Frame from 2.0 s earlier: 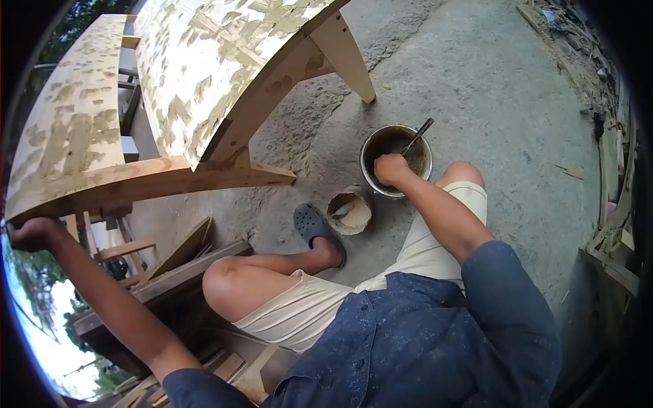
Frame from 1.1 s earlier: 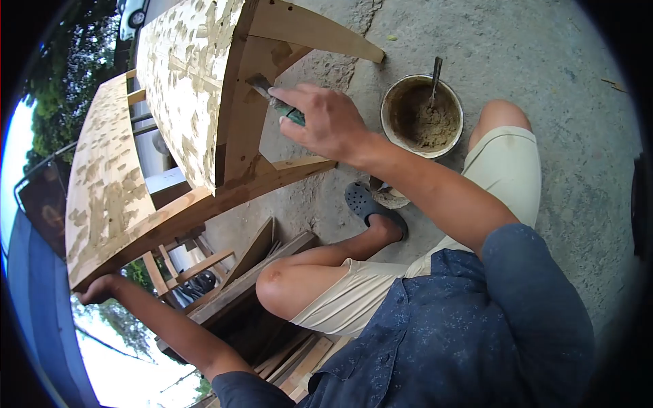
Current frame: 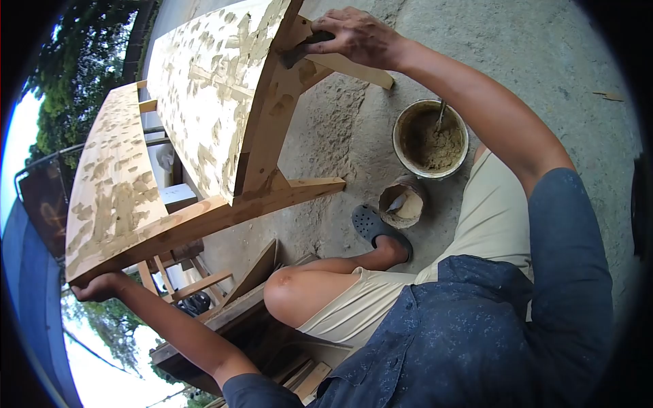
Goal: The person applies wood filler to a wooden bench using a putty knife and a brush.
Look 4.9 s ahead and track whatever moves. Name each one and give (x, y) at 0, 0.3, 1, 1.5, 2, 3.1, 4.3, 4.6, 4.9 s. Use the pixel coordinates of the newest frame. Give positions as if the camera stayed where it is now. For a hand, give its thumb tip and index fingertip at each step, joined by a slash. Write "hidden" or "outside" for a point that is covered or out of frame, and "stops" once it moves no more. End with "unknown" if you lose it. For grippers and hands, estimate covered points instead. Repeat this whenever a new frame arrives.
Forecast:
green-handled putty knife: (309, 46) (313, 40) (331, 35) (330, 59) (343, 77) (340, 101) (334, 31) (331, 31) (327, 27)
right hand: (330, 41)/(303, 46) (350, 37)/(320, 37) (356, 39)/(331, 35) (356, 62)/(326, 61) (338, 93)/(336, 70) (336, 99)/(337, 84) (332, 38)/(339, 22) (336, 40)/(336, 25) (336, 36)/(334, 20)

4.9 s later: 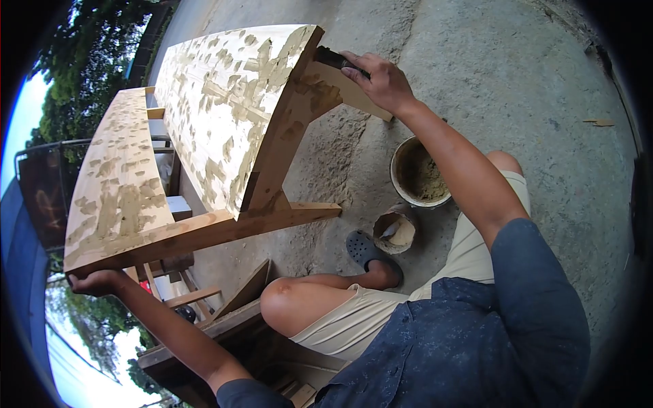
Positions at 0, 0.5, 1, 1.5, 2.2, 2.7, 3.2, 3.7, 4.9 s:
green-handled putty knife: (341, 62) (346, 72) (347, 60) (335, 75) (338, 61) (364, 77) (361, 74) (349, 75) (369, 96)
right hand: (348, 72)/(347, 55) (350, 72)/(348, 61) (353, 65)/(356, 55) (344, 78)/(346, 68) (343, 64)/(348, 55) (365, 79)/(368, 72) (359, 75)/(362, 70) (352, 79)/(355, 68) (362, 107)/(362, 94)

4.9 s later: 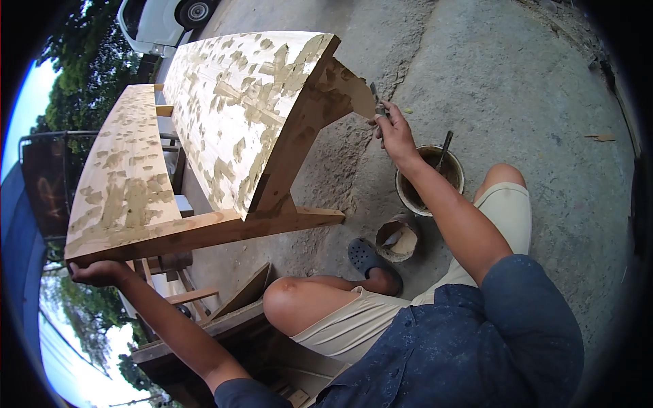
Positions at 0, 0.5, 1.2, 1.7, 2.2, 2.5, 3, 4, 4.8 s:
green-handled putty knife: (380, 106) (368, 101) (377, 82) (375, 81) (386, 82) (392, 85) stops
right hand: (372, 117)/(373, 104) (376, 83)/(361, 98) (375, 85)/(373, 92) (374, 86)/(372, 92) (384, 86)/(382, 91) (390, 88)/(388, 91) (393, 92)/(391, 97) (393, 94)/(393, 98) (387, 96)/(389, 99)

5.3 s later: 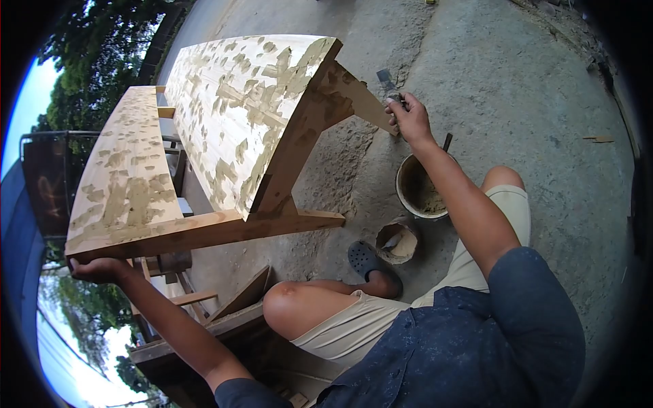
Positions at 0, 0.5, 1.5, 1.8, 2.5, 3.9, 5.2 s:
green-handled putty knife: (392, 94) (392, 94) (392, 96) (381, 107) (361, 119) (388, 89) (386, 200)
right hand: (387, 100)/(389, 103) (387, 101)/(388, 103) (389, 101)/(389, 104) (386, 117)/(386, 102) (371, 135)/(361, 115) (389, 88)/(387, 82) (384, 197)/(380, 198)

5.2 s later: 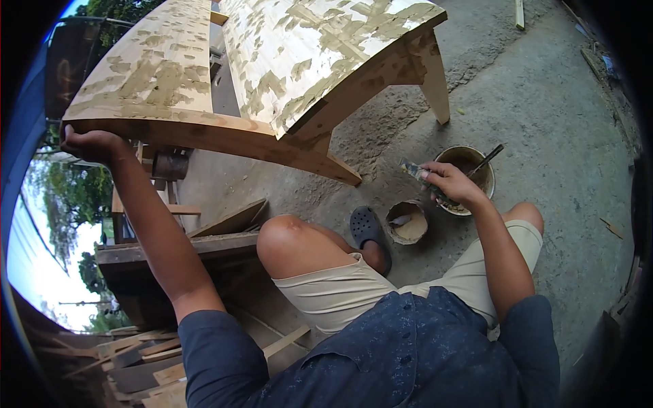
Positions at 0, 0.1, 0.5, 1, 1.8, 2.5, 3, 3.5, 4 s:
green-handled putty knife: (423, 177) (409, 177) (353, 165) (354, 161) (349, 167) (350, 168) (384, 159) hidden hidden
left hand: (68, 132)/(71, 122) (68, 131)/(72, 121) (68, 131)/(70, 122) (68, 131)/(74, 110) stops
right hand: (424, 173)/(417, 173) (409, 174)/(404, 174) (351, 162)/(349, 160) (357, 164)/(351, 154) (356, 170)/(347, 163) (358, 172)/(349, 164) (379, 164)/(373, 157) unknown

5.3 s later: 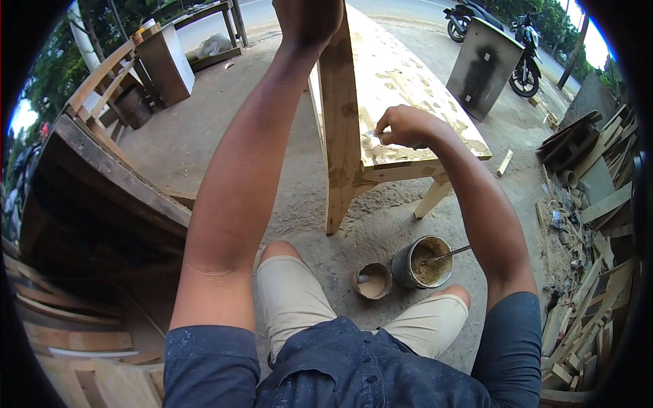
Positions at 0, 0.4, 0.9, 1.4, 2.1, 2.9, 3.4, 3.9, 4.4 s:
green-handled putty knife: (381, 136) (392, 150) (400, 160) (385, 161) (401, 186) (382, 185) (384, 193) (378, 201) (381, 193)
right hand: (388, 146)/(382, 140) (401, 160)/(392, 150) (413, 169)/(399, 158) (404, 160)/(388, 159) (408, 196)/(401, 180) (383, 196)/(379, 181) (381, 204)/(378, 187) (377, 212)/(379, 190) (380, 206)/(383, 183)

